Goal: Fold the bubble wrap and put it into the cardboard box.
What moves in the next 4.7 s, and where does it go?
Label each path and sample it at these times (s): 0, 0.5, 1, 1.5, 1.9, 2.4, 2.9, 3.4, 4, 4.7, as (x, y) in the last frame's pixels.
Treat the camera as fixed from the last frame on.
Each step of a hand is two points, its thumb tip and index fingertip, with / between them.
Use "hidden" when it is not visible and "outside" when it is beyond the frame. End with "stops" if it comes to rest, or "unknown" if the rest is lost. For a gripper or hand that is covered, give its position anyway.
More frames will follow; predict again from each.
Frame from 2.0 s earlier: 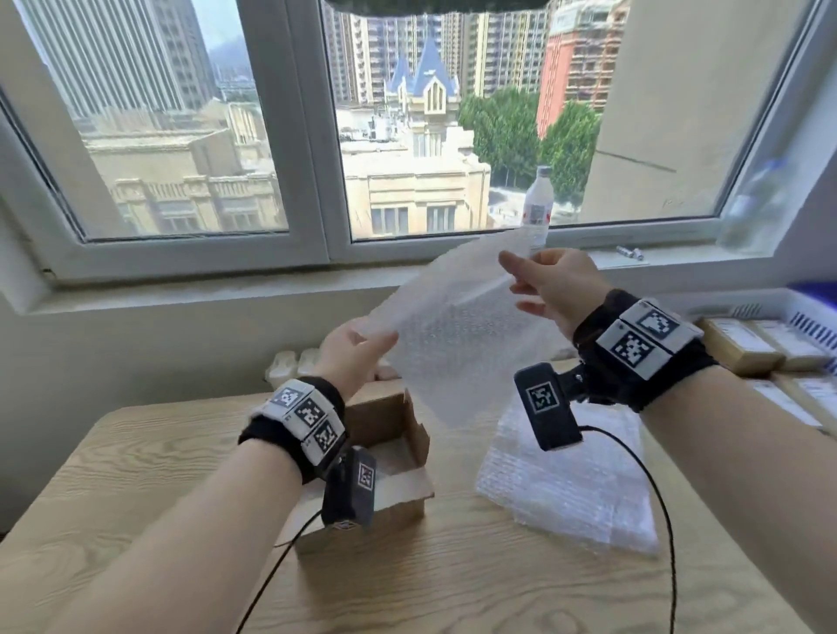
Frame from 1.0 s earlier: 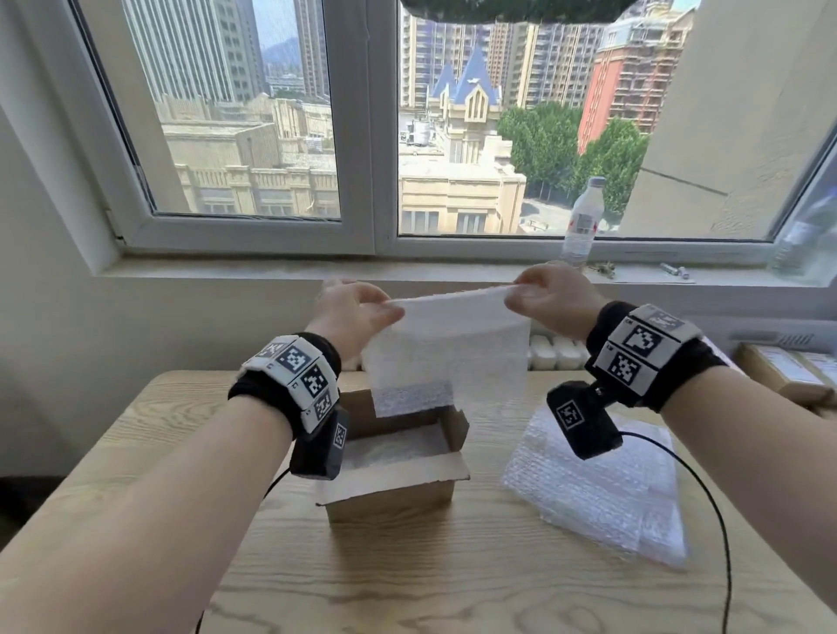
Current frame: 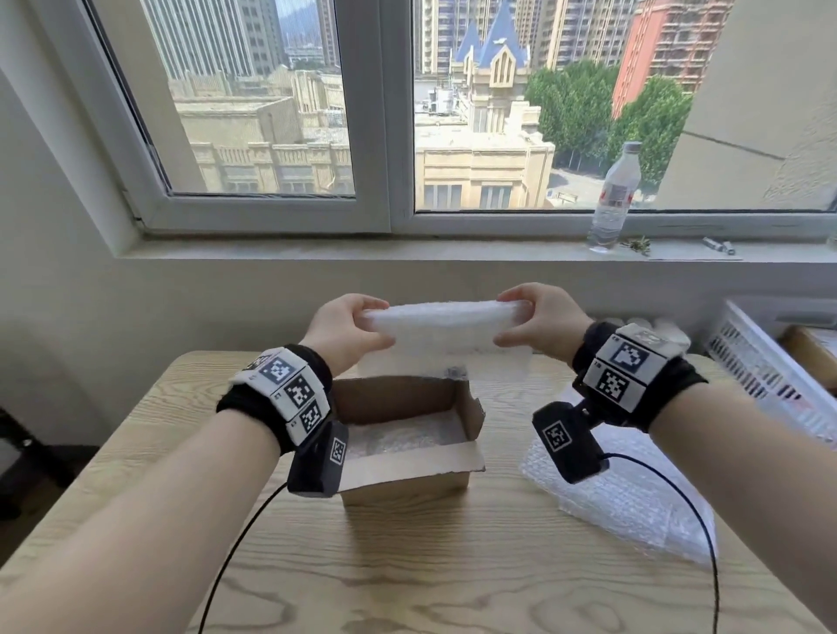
clear bubble wrap sheet: (445, 335) (407, 361) (406, 424) (395, 431) (386, 430) (386, 428) (410, 433) stops
clear bubble wrap sheet: (628, 486) (628, 486) (628, 486) (628, 486) (628, 486) (628, 486) (628, 486) (628, 486) (661, 434) (651, 431)
left hand: (394, 336)/(388, 307) (348, 354)/(329, 334) (433, 467)/(407, 440) (445, 482)/(410, 465) (441, 480)/(416, 463) (446, 481)/(417, 459) (491, 450)/(486, 424) (581, 489)/(579, 471) (580, 491)/(562, 466) (581, 462)/(559, 416)
right hand: (490, 335)/(495, 302) (469, 347)/(465, 316) (448, 411)/(436, 399) (422, 447)/(423, 433) (413, 443)/(421, 441) (421, 433)/(420, 437) (520, 431)/(512, 428) (647, 560)/(631, 549) (659, 504)/(644, 492) (659, 422)/(643, 395)

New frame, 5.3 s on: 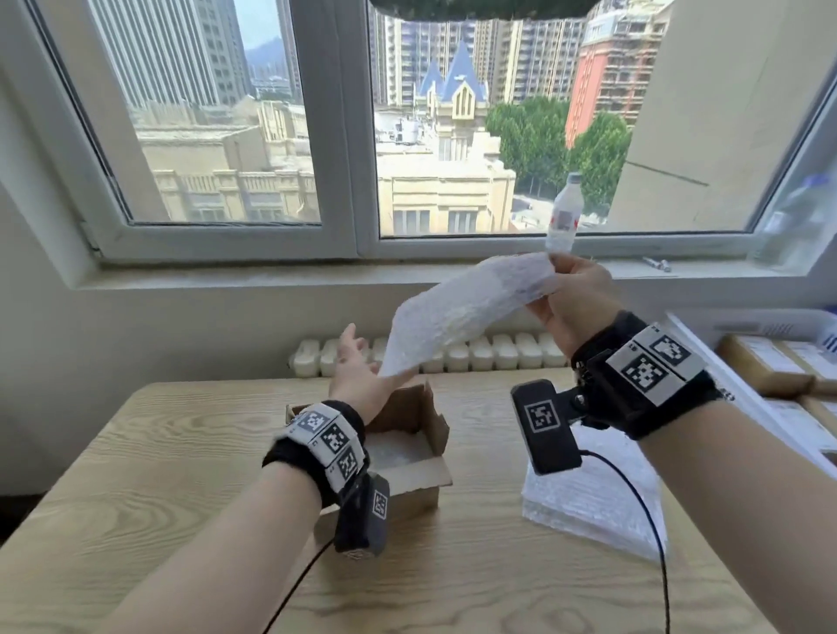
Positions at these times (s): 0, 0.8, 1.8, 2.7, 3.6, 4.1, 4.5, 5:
clear bubble wrap sheet: (464, 307) (423, 337) (415, 308) (373, 431) (358, 449) (359, 449) (360, 451) (341, 454)
left hand: (408, 363)/(353, 321) (347, 296)/(337, 292) (354, 308)/(353, 317) (320, 442)/(329, 431) (383, 475)/(368, 486) (402, 489)/(373, 485) (408, 489)/(376, 480) (444, 448)/(429, 433)
right hand: (515, 272)/(515, 259) (484, 279)/(496, 278) (469, 303)/(474, 310) (406, 412)/(407, 405) (386, 451)/(373, 432) (383, 459)/(377, 448) (379, 459)/(375, 458) (471, 431)/(467, 426)

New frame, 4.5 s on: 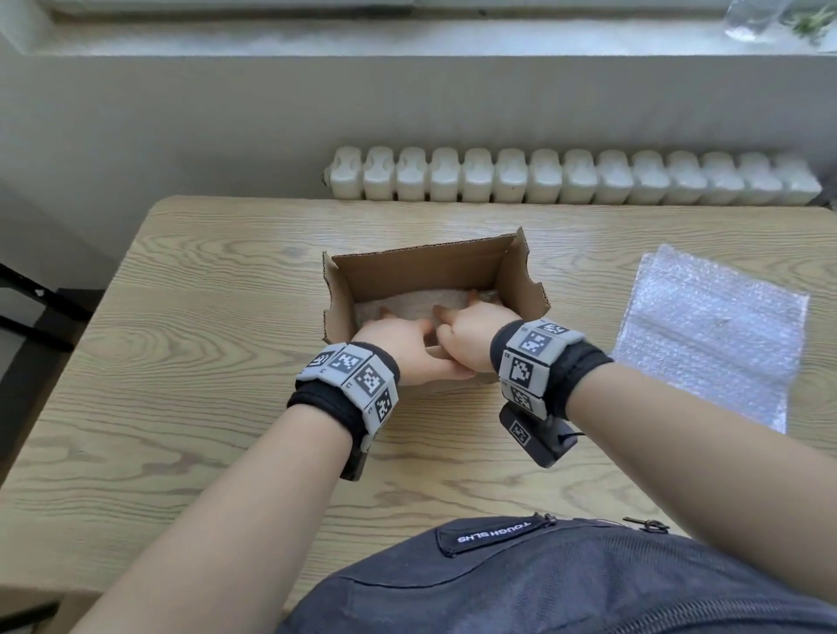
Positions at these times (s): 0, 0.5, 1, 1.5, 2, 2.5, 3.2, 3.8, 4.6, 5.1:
clear bubble wrap sheet: (418, 307) (396, 310) (396, 310) (396, 310) (396, 310) (396, 310) (396, 310) hidden hidden hidden
clear bubble wrap sheet: (713, 335) (713, 335) (713, 335) (710, 338) (678, 277) (564, 224) (510, 191) (448, 283) (431, 301) (417, 308)
left hand: (482, 370)/(439, 345) (543, 334)/(520, 308) (671, 383)/(663, 360) (675, 364)/(659, 323) (677, 275)/(667, 281) (555, 153)/(547, 144) (445, 169)/(437, 131) (399, 281)/(387, 241) (473, 359)/(443, 319) (486, 363)/(442, 327)
right hand: (443, 323)/(437, 316) (583, 310)/(575, 301) (680, 400)/(664, 395) (712, 375)/(682, 362) outside/(818, 207) (673, 197)/(707, 125) (600, 220)/(629, 192) (512, 269)/(503, 224) (463, 338)/(464, 312) (440, 321)/(458, 291)

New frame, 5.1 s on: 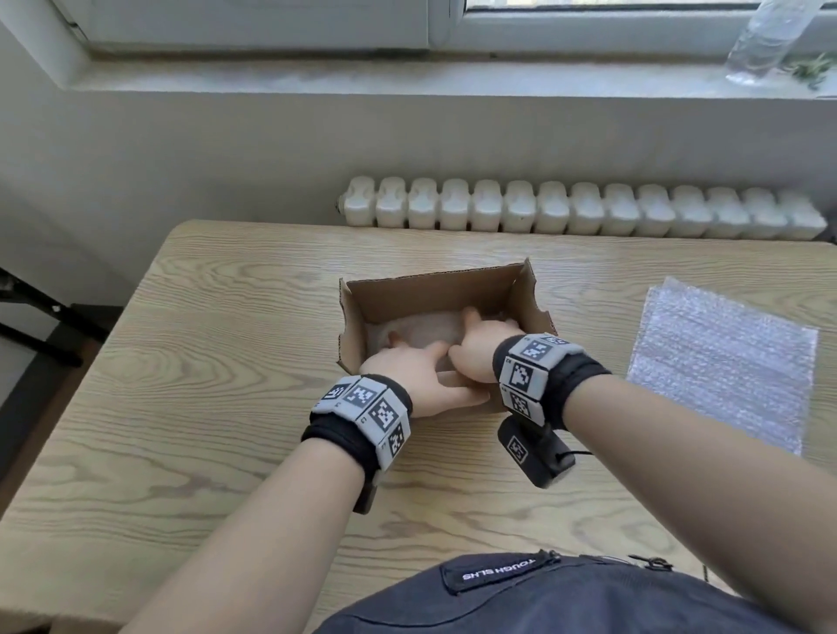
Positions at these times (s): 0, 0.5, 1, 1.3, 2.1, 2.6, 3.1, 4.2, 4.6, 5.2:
clear bubble wrap sheet: (425, 332) (426, 331) (432, 325) (382, 322) (382, 322) (382, 322) (382, 322) (382, 322) (382, 322) hidden
clear bubble wrap sheet: (723, 363) (723, 363) (723, 363) (723, 363) (723, 363) (768, 337) (689, 271) (546, 242) (490, 249) (453, 347)
left hand: (496, 394)/(452, 355) (494, 398)/(449, 356) (498, 396)/(448, 367) (530, 359)/(509, 328) (648, 416)/(639, 389) (680, 387)/(669, 323) (630, 258)/(614, 238) (546, 225)/(550, 230) (438, 228)/(405, 225) (416, 308)/(412, 296)
right hand: (450, 350)/(468, 320) (456, 353)/(470, 322) (468, 354)/(472, 366) (560, 340)/(551, 339) (693, 443)/(678, 433) (779, 343)/(760, 331) outside/(820, 182) (549, 247)/(573, 213) (542, 272)/(537, 226) (486, 303)/(449, 285)

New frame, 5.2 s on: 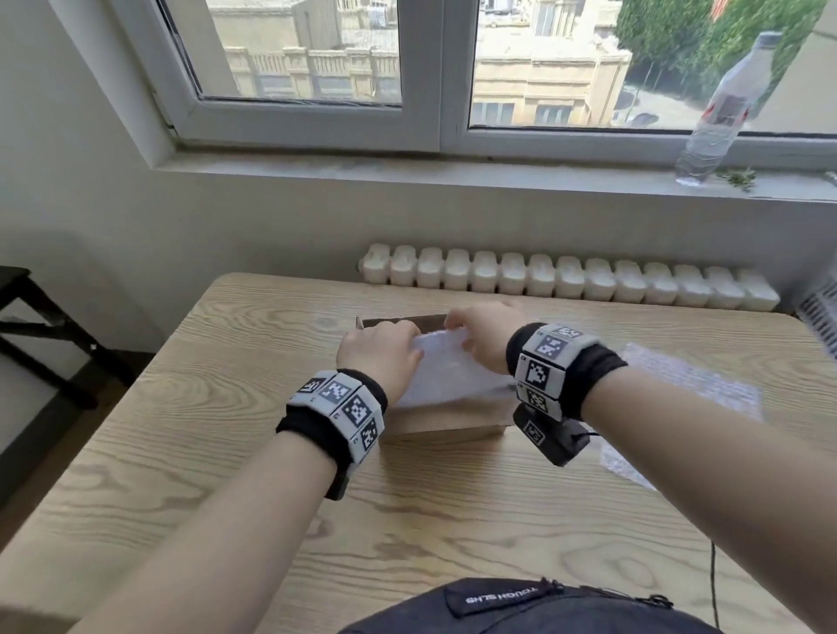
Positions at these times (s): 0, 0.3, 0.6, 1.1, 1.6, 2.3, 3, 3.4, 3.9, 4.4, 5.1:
clear bubble wrap sheet: (447, 369) (440, 363) (438, 357) (435, 358) (435, 355) (442, 358) (439, 363) (465, 360) stops
clear bubble wrap sheet: (687, 399) (687, 399) (687, 399) (687, 399) (687, 399) (687, 399) (687, 399) (687, 399) (687, 399) (635, 360) (574, 275)
left hand: (419, 337)/(416, 329) (413, 339)/(418, 335) (441, 388)/(436, 368) (437, 388)/(421, 375) (443, 381)/(422, 380) (444, 387)/(421, 374) (462, 402)/(431, 394) (463, 430)/(435, 392) (539, 411)/(505, 338) (589, 370)/(579, 285) (566, 191)/(574, 196)
right hand: (475, 335)/(447, 321) (462, 365)/(455, 348) (455, 394)/(448, 361) (454, 396)/(449, 367) (456, 383)/(454, 367) (460, 384)/(459, 354) (467, 381)/(467, 378) (531, 378)/(528, 383) (617, 476)/(612, 481) (673, 314)/(649, 317) (686, 209)/(667, 177)

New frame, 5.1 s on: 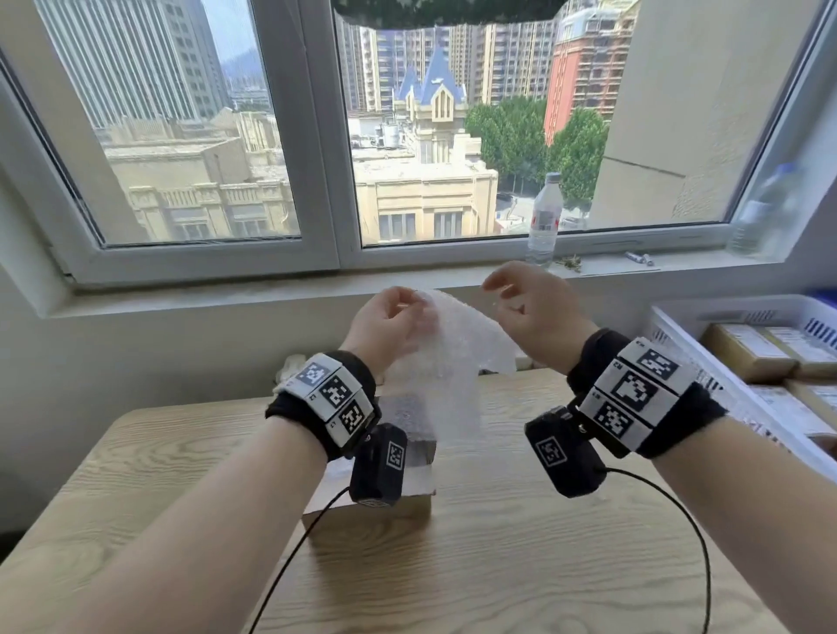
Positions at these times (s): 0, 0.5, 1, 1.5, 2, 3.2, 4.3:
clear bubble wrap sheet: (445, 359) (443, 339) (409, 342) (387, 358) (340, 391) (365, 449) (359, 452)
left hand: (420, 299)/(425, 302) (416, 324)/(408, 333) (384, 289)/(419, 325) (325, 363)/(327, 349) (281, 397)/(292, 388) (355, 453)/(351, 452) (341, 463)/(332, 455)
right hand: (497, 303)/(481, 283) (452, 302)/(466, 299) (450, 371)/(435, 353) (466, 363)/(458, 328) (382, 378)/(383, 385) (378, 461)/(372, 439) (360, 457)/(367, 437)

